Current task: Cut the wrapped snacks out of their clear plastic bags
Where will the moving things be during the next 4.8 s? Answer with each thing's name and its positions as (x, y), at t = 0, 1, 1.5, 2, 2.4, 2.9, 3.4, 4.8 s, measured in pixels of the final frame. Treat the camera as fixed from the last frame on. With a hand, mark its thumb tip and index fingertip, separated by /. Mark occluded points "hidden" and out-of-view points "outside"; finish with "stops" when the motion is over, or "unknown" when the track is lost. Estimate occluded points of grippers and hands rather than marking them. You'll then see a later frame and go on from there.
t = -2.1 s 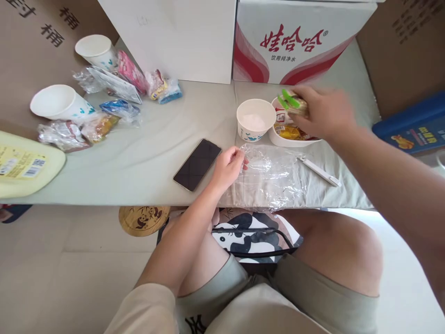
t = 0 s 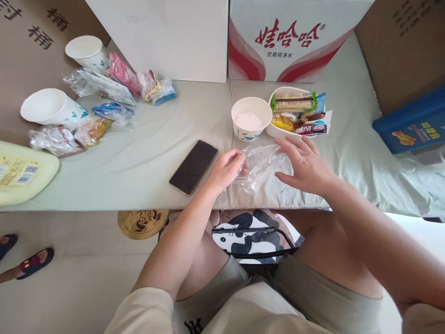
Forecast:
clear plastic wrap: (261, 165) (262, 184) (264, 196) (262, 192) (264, 185) (271, 180) (266, 171) (279, 170)
left hand: (245, 154)/(244, 164) (243, 146)/(237, 152) (265, 166)/(260, 170) (253, 167)/(252, 167) (243, 154)/(242, 160) (234, 145)/(233, 152) (225, 134)/(225, 142) (237, 186)/(237, 177)
right hand: (281, 171)/(274, 146) (317, 214)/(302, 206) (274, 199)/(269, 198) (282, 198)/(283, 194) (298, 182)/(316, 182) (328, 156)/(337, 156) (296, 198)/(296, 177) (327, 170)/(322, 174)

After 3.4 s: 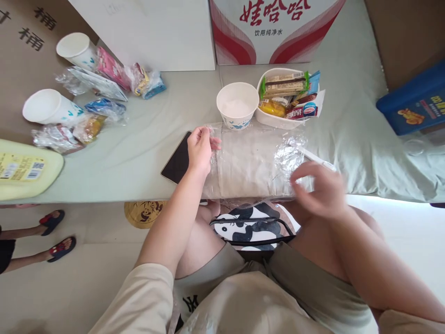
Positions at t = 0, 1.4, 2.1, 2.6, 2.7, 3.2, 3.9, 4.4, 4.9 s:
clear plastic wrap: (254, 160) (265, 158) (254, 156) (255, 154) (254, 154) (255, 159) (257, 178) (269, 189) (262, 155)
left hand: (209, 123)/(211, 132) (223, 175)/(223, 166) (216, 144)/(211, 150) (214, 147)/(214, 143) (212, 145)/(212, 139) (217, 148)/(221, 132) (227, 153)/(237, 139) (236, 153)/(230, 134) (251, 157)/(250, 157)
right hand: (282, 185)/(282, 163) (311, 154)/(309, 159) (301, 143)/(298, 152) (296, 152)/(298, 140) (299, 152)/(300, 139) (291, 153)/(296, 135) (276, 178)/(277, 151) (267, 176)/(269, 177) (274, 155)/(277, 152)

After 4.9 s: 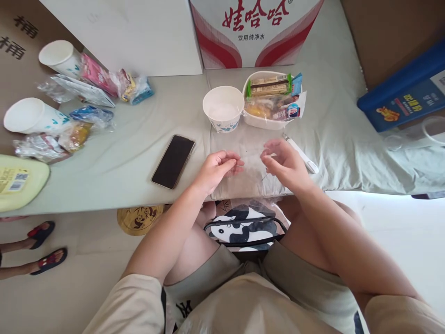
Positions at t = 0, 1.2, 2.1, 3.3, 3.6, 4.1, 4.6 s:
clear plastic wrap: (250, 158) (244, 165) (243, 170) (248, 165) (250, 167) (253, 183) (246, 171)
left hand: (240, 160)/(239, 159) (230, 156)/(224, 149) (234, 166)/(226, 149) (236, 153)/(236, 149) (225, 150)/(225, 158) (240, 173)/(237, 165) (221, 151)/(224, 152)
right hand: (260, 157)/(264, 154) (260, 171)/(265, 138) (265, 157)/(272, 132) (264, 158)/(262, 155) (276, 159)/(273, 165) (272, 157)/(267, 153) (245, 189)/(251, 194)

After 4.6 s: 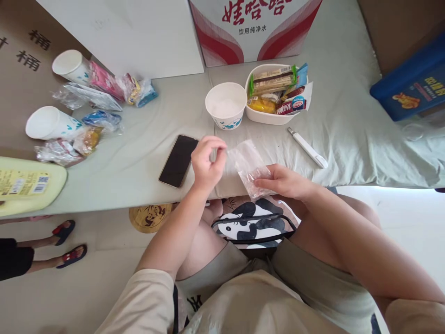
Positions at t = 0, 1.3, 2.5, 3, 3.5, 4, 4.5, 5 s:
clear plastic wrap: (251, 168) (234, 92) hidden (146, 90) stops
clear plastic wrap: (131, 87) (131, 87) (116, 92) (230, 117) (248, 135) (238, 135) (239, 146) (238, 141)
red and yellow snack packets: (133, 91) (133, 91) (114, 89) (229, 125) (245, 138) (236, 137) (235, 146) (234, 140)
white utility knife: (307, 148) (307, 148) (307, 148) (307, 148) (307, 148) (300, 142) (262, 144) (257, 148)
left hand: (225, 149)/(228, 149) (242, 166)/(249, 167) (246, 165)/(246, 164) (233, 170)/(239, 172) (252, 150)/(245, 130) (232, 142)/(231, 134) (240, 156)/(234, 133) (239, 151)/(228, 129)
right hand: (250, 186)/(256, 191) (240, 106)/(236, 102) (130, 105)/(122, 101) (229, 121)/(238, 118) (264, 138)/(268, 129) (299, 151)/(302, 147) (266, 152)/(257, 149) (259, 155)/(254, 151)

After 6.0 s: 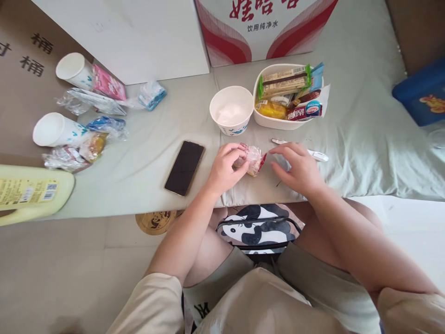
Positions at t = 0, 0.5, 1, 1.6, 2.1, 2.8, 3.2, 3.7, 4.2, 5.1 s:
clear plastic wrap: (250, 160) (237, 159) (238, 161) (264, 156) (262, 159) (257, 180) (260, 176) (255, 170) (248, 175) (234, 167)
red and yellow snack packets: (253, 161) (253, 166) (254, 167) (264, 157) (265, 158) (261, 168) (262, 168) (261, 167) (275, 174) (310, 119)
left hand: (248, 161)/(246, 161) (225, 147)/(217, 134) (229, 154)/(225, 146) (223, 154)/(227, 149) (233, 162)/(236, 164) (234, 182)/(236, 181) (238, 199)/(242, 168) (248, 172)/(244, 176) (236, 157)/(233, 169) (210, 148)/(225, 160)
right hand: (273, 161)/(267, 154) (269, 165)/(258, 163) (267, 166)/(252, 164) (315, 148)/(303, 148) (292, 162)/(289, 166) (290, 180)/(297, 191) (285, 174)/(285, 144) (270, 183)/(264, 168) (265, 183)/(264, 160) (296, 133)/(310, 109)

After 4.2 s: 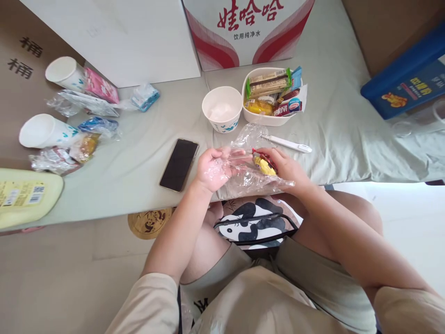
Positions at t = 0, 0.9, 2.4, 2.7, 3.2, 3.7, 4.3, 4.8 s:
clear plastic wrap: (240, 167) (226, 160) (245, 167) (248, 166) (243, 160) (251, 163) stops
red and yellow snack packets: (264, 165) (291, 113) (266, 98) stops
left hand: (227, 149)/(225, 161) (203, 141)/(218, 154) (216, 141)/(212, 155) (230, 156)/(226, 139) (241, 191)/(242, 182) (234, 189)/(234, 197) (225, 177)/(231, 172) (213, 151)/(212, 157)
right hand: (256, 174)/(254, 153) (280, 126)/(290, 104) (276, 180)/(271, 185) (280, 183)/(271, 188) (269, 191)/(260, 189) unknown

